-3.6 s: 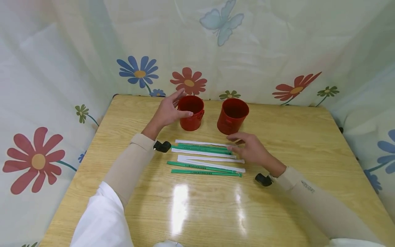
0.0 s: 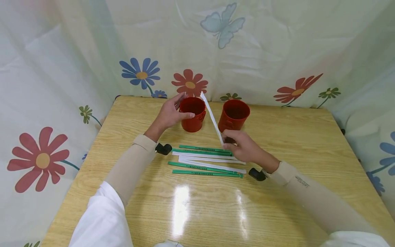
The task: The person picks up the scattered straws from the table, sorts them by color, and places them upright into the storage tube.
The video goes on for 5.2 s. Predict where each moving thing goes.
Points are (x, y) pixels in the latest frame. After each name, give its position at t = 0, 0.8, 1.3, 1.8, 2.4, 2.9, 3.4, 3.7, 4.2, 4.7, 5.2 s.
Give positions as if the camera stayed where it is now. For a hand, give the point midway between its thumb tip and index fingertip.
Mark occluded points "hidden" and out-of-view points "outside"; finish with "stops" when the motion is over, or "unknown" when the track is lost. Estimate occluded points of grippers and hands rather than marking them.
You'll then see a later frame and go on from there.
white paper-wrapped straw: (212, 119) (213, 94) (209, 75) (206, 72) (195, 96) (202, 99) stops
right hand: (231, 146) (219, 128) (211, 110) (207, 102) (207, 102) (212, 108) (220, 125) (226, 136) (232, 151) (232, 157) (235, 156)

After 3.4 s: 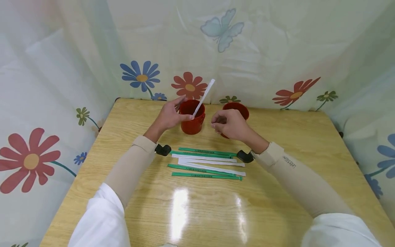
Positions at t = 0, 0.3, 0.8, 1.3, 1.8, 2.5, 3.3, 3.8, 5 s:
white paper-wrapped straw: (204, 158) (204, 158) (204, 158) (204, 158) (206, 152) (220, 105) (222, 76) (215, 75) (211, 84)
right hand: (221, 126) (227, 138) (232, 153) (232, 159) (235, 158) (226, 133) (215, 103) (212, 100) (209, 105)

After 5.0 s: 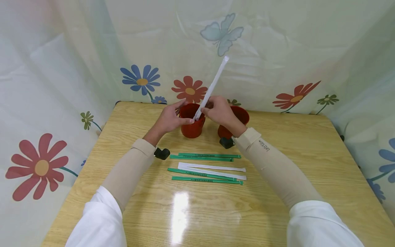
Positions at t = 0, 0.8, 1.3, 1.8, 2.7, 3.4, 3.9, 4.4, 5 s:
white paper-wrapped straw: (212, 88) (205, 103) stops
white paper-wrapped straw: (212, 167) (212, 167) (212, 167) (212, 167) (213, 163) (213, 128) (218, 107) (222, 87) (216, 91)
right hand: (209, 108) (214, 113) (223, 134) (233, 166) (239, 168) (229, 145) unknown

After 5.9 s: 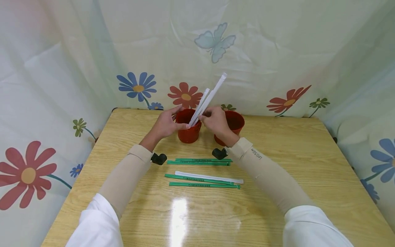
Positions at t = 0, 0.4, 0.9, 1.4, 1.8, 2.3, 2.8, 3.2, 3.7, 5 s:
white paper-wrapped straw: (209, 99) (202, 108) stops
white paper-wrapped straw: (209, 177) (209, 177) (209, 177) (209, 177) (209, 177) (209, 177) (211, 160) (205, 129) (213, 104) (201, 118)
right hand: (207, 116) (208, 117) (211, 124) (220, 170) (219, 179) (222, 179) (223, 161) (216, 135) (215, 114) (209, 119)

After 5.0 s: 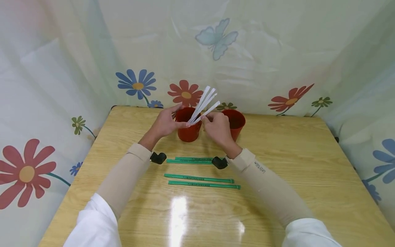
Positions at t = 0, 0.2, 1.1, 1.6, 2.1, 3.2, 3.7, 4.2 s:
green paper-wrapped straw: (199, 178) (199, 178) (199, 178) (199, 180) hidden (239, 137) (262, 102) (261, 81)
left hand: (195, 113) (195, 113) (197, 112) (223, 124) (237, 121) (240, 119) stops
right hand: (210, 118) (210, 122) (222, 172) (223, 184) (228, 187) (254, 154) (259, 128) (256, 108)

